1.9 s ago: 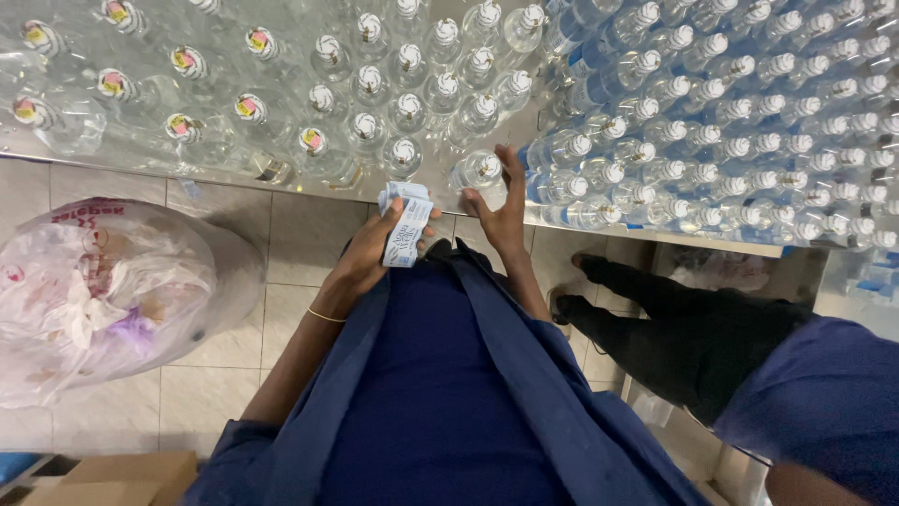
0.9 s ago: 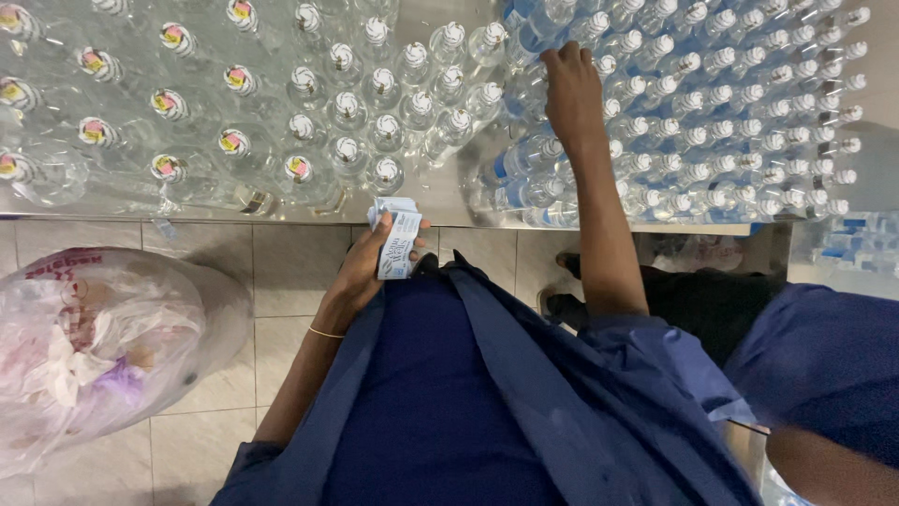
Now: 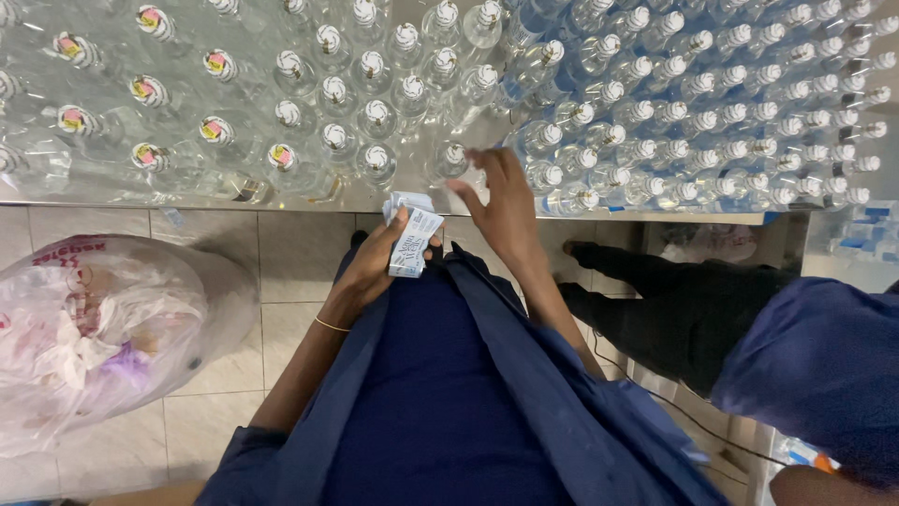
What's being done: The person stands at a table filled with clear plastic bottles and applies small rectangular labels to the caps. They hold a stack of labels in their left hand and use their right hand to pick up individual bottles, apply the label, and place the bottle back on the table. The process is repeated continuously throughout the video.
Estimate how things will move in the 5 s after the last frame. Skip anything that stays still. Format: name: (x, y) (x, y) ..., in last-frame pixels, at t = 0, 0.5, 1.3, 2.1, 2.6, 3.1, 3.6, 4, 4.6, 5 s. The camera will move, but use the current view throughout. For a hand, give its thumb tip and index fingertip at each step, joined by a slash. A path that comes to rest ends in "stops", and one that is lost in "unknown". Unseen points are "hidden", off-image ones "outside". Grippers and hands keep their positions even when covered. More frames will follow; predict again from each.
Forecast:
stack of pale blue labels: (412, 235) (408, 234) (399, 230) (388, 228) (382, 232) (381, 235) (389, 234) (380, 233) (384, 233) (394, 238)
clear bottle with white cap: (449, 159) (449, 159) (449, 159) (453, 153) (446, 161) (447, 161) (469, 146) (519, 105) (522, 87) (522, 87)
clear bottle with white cap: (478, 84) (478, 84) (478, 84) (478, 84) (478, 84) (478, 84) (478, 84) (478, 84) (470, 104) (458, 154)
blue and white sleeve label: hidden (438, 201) (453, 154) (453, 155) (436, 167) (439, 166) (456, 151) (502, 111) (502, 106) (503, 102)
left hand: (408, 215)/(436, 233) (404, 215)/(431, 227) (394, 209)/(425, 215) (380, 207)/(416, 216) (375, 211)/(408, 215) (374, 215)/(407, 221) (378, 219)/(408, 213) (368, 220)/(399, 213) (373, 222)/(404, 215) (386, 219)/(417, 224)
right hand: (449, 193)/(465, 163) (460, 204)/(463, 191) (475, 178)/(487, 154) (434, 188)/(470, 122) (419, 188)/(440, 133) (430, 191)/(459, 139) (495, 155)/(479, 139) (565, 96)/(549, 105) (465, 100)/(483, 71) (459, 161)/(473, 143)

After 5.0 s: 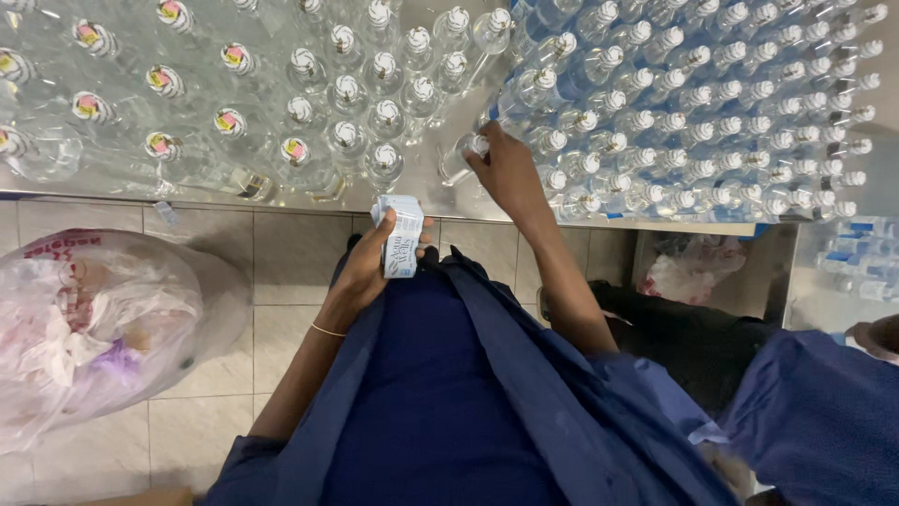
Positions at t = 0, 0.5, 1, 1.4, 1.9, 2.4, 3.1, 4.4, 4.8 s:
stack of pale blue labels: (400, 235) (425, 238) (430, 238) (418, 228) (417, 223) (410, 224) (381, 226) (402, 232) (392, 233)
clear bottle with white cap: (465, 155) (475, 154) (475, 154) (475, 154) (475, 154) (475, 153) (468, 159) (505, 130) (523, 104)
blue and white sleeve label: hidden (443, 223) (453, 221) (477, 146) (482, 150) (477, 149) (456, 166) (487, 138) (503, 117)
left hand: (394, 215)/(423, 223) (429, 217)/(450, 234) (434, 209)/(459, 227) (411, 206)/(438, 208) (413, 200)/(439, 202) (407, 201)/(433, 205) (375, 197)/(410, 211) (396, 209)/(427, 212) (381, 216)/(413, 211)
right hand: (467, 162)/(480, 145) (433, 243)/(439, 213) (471, 214)/(472, 198) (500, 149)/(501, 134) (498, 165)/(499, 152) (463, 173)/(498, 131) (444, 184)/(472, 146) (499, 141)/(508, 105) (539, 113)/(532, 81)

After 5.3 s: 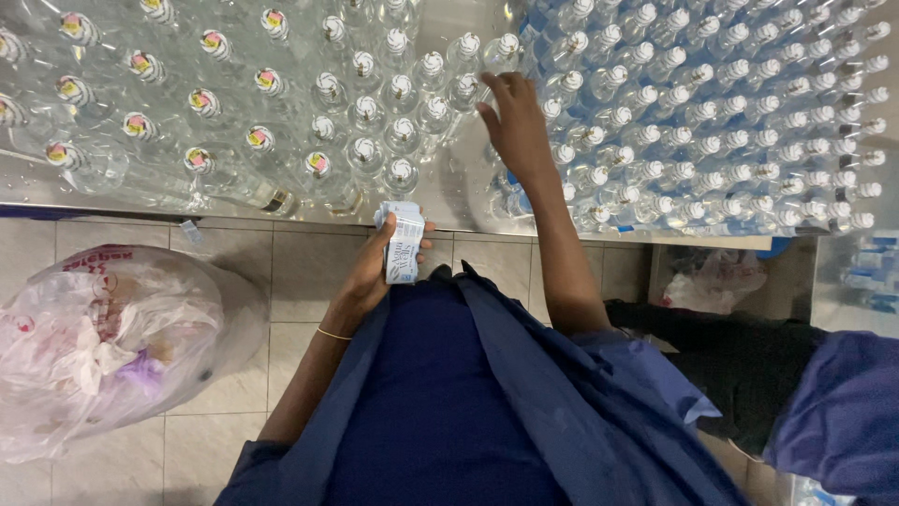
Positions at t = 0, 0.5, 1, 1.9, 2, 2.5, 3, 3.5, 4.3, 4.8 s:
stack of pale blue labels: (402, 242) (418, 243) (438, 241) (443, 239) (438, 238) (432, 233) (430, 233) (425, 233) (410, 237) (416, 232)
clear bottle with white cap: (462, 93) (477, 122) (479, 183) (486, 176) (486, 176) (486, 176) (486, 176) (483, 175) (472, 185) (477, 174)
blue and white sleeve label: hidden hidden hidden (463, 224) (465, 219) (493, 174) (485, 175) (482, 176) (463, 190) (466, 180)
left hand: (392, 223)/(422, 218) (411, 222)/(441, 221) (434, 214)/(465, 229) (446, 213)/(472, 233) (442, 213)/(467, 231) (428, 210)/(455, 218) (426, 212)/(452, 215) (420, 205)/(454, 217) (401, 209)/(435, 216) (406, 211)/(434, 212)
right hand: (483, 111)/(486, 83) (473, 130)/(482, 113) (478, 199)/(492, 174) (480, 221)/(480, 200) (484, 216)/(481, 195) (515, 179)/(509, 158) (501, 201)/(504, 170) (467, 208)/(500, 152) (454, 208)/(463, 176) (470, 203)/(479, 160)

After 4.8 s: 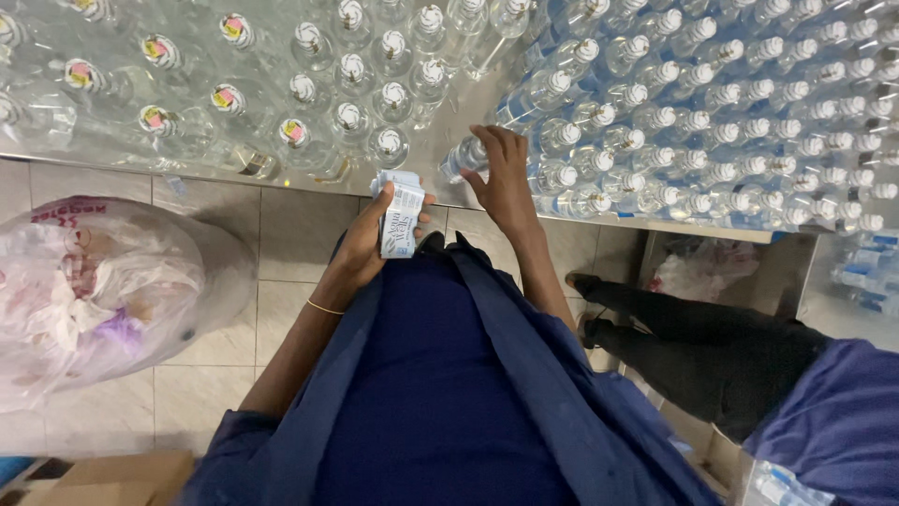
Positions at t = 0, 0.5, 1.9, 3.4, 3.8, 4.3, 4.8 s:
stack of pale blue labels: (400, 214) (395, 219) (378, 221) (432, 226) (424, 222) (416, 218) (415, 217)
clear bottle with white cap: (469, 155) (504, 119) (550, 88) stops
clear bottle with white cap: (510, 15) (510, 15) (511, 17) (480, 149) stops
blue and white sleeve label: (457, 162) (490, 128) hidden (527, 101) stops
blue and white sleeve label: hidden hidden hidden (452, 210) (441, 209) (480, 155) (480, 149)
left hand: (390, 191)/(421, 192) (384, 197)/(416, 192) (365, 200)/(400, 199) (438, 197)/(462, 219) (433, 195)/(454, 211) (418, 193)/(445, 207) (417, 195)/(444, 201)
right hand: (461, 183)/(473, 138) (524, 133)/(515, 90) (497, 29)/(507, 11) (473, 205)/(476, 178) (457, 203)/(463, 176) (504, 154)/(503, 138) (506, 163)/(498, 138)

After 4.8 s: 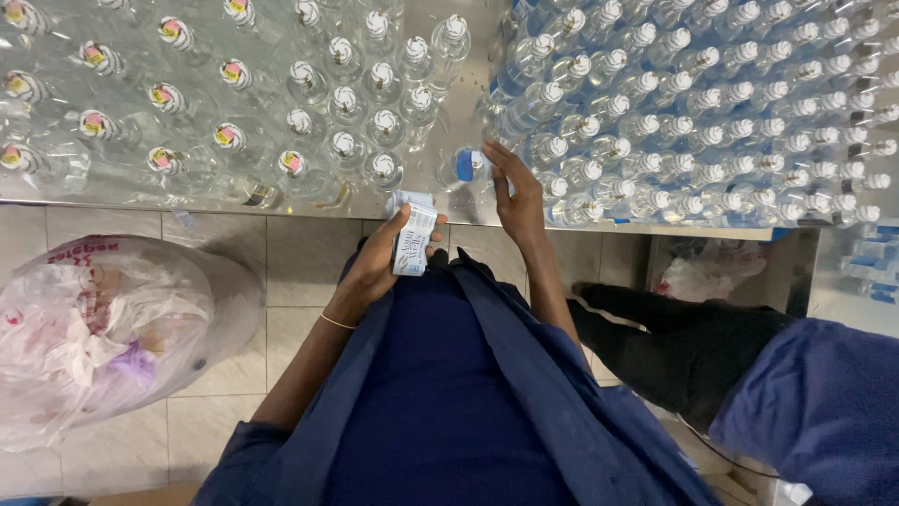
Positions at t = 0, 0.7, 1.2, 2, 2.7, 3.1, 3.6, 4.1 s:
stack of pale blue labels: (412, 233) (397, 235) (384, 237) (388, 232) (378, 239) (391, 241) (423, 242) (433, 244)
clear bottle with white cap: (471, 166) (463, 164) (460, 167) (453, 160) (500, 5) hidden hidden hidden
clear bottle with white cap: (451, 37) (451, 37) (451, 37) (451, 37) (451, 37) (460, 71) (474, 158) (472, 152)
blue and white sleeve label: (471, 164) (458, 167) (449, 175) (441, 169) hidden hidden hidden hidden
left hand: (411, 212)/(439, 217) (391, 208)/(427, 215) (379, 217)/(410, 216) (382, 207)/(416, 214) (367, 220)/(398, 218) (384, 224)/(412, 223) (422, 216)/(452, 232) (441, 226)/(460, 238)
right hand: (496, 176)/(486, 154) (451, 193)/(482, 140) (435, 193)/(456, 152) (456, 176)/(463, 129) (515, 18)/outside (445, 79)/(462, 65) (467, 167)/(487, 152) (448, 243)/(458, 227)

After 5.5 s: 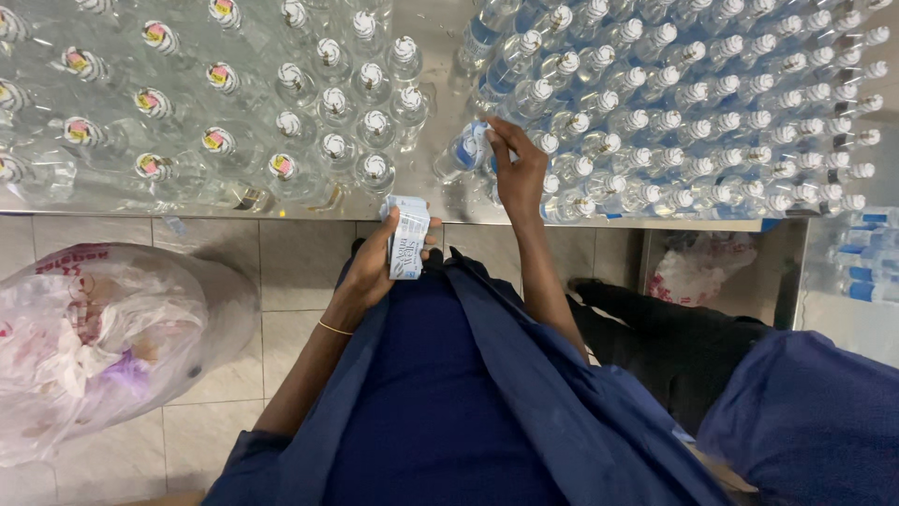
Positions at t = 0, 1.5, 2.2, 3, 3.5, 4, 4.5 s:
stack of pale blue labels: (407, 238) (378, 236) (373, 240) (383, 235) (381, 240) (394, 244) (416, 243)
clear bottle with white cap: (465, 149) (457, 155) (461, 156) (456, 153) (462, 59) (479, 44) (479, 44)
clear bottle with white cap: (409, 107) (409, 107) (409, 107) (409, 107) (409, 107) (413, 110) (463, 160)
blue and white sleeve label: (472, 145) (454, 158) (447, 165) (444, 160) (453, 75) (464, 67) (464, 67)
left hand: (396, 214)/(426, 217) (365, 216)/(400, 213) (361, 220)/(397, 215) (371, 213)/(406, 214) (367, 220)/(403, 220) (386, 218)/(423, 232) (417, 216)/(446, 231)
right hand: (493, 140)/(490, 123) (431, 183)/(498, 122) (426, 181)/(462, 147) (448, 170)/(464, 130) (463, 58)/(462, 17) (396, 150)/(419, 106) (468, 207)/(499, 175)

